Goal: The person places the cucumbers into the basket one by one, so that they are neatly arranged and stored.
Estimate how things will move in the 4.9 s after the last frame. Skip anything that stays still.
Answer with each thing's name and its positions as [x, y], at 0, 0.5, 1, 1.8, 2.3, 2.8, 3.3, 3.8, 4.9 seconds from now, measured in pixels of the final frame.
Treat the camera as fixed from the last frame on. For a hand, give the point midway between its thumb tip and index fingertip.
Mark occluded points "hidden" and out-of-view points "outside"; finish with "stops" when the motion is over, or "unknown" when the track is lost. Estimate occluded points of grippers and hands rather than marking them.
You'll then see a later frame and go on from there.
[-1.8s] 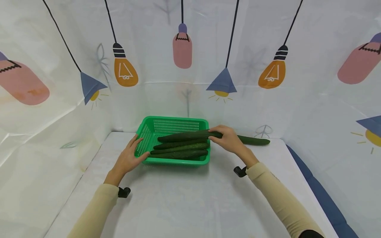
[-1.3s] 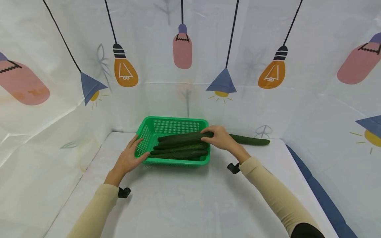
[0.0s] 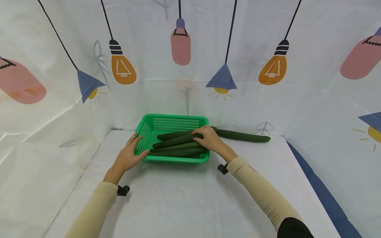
long dark green cucumber: [241, 136] [241, 136] [241, 136] [241, 136] [240, 136] [240, 136] [240, 138] [239, 146] [239, 148]
right hand: [192, 138] [192, 139] [195, 138] [227, 131] [247, 137] [251, 137] [250, 139] [255, 147] [255, 151]

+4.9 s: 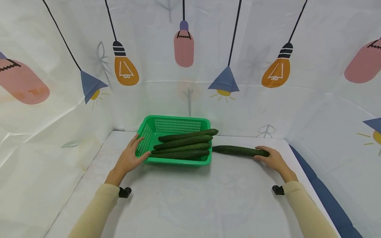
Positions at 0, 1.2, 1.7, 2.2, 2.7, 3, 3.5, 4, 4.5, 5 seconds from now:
long dark green cucumber: [241, 151] [247, 144] [249, 134] [237, 130] [222, 130] [214, 133] [207, 134] [206, 135] [196, 140] [184, 144]
right hand: [257, 154] [265, 148] [268, 141] [257, 137] [243, 136] [234, 137] [227, 139] [224, 140] [215, 143] [204, 146]

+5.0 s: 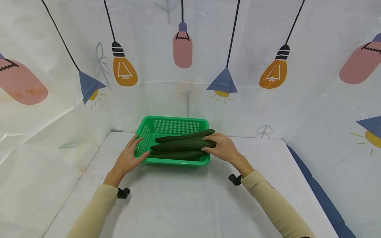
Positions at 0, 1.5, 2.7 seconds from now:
long dark green cucumber: [183, 145] [173, 147] [173, 147]
right hand: [203, 147] [187, 148] [187, 148]

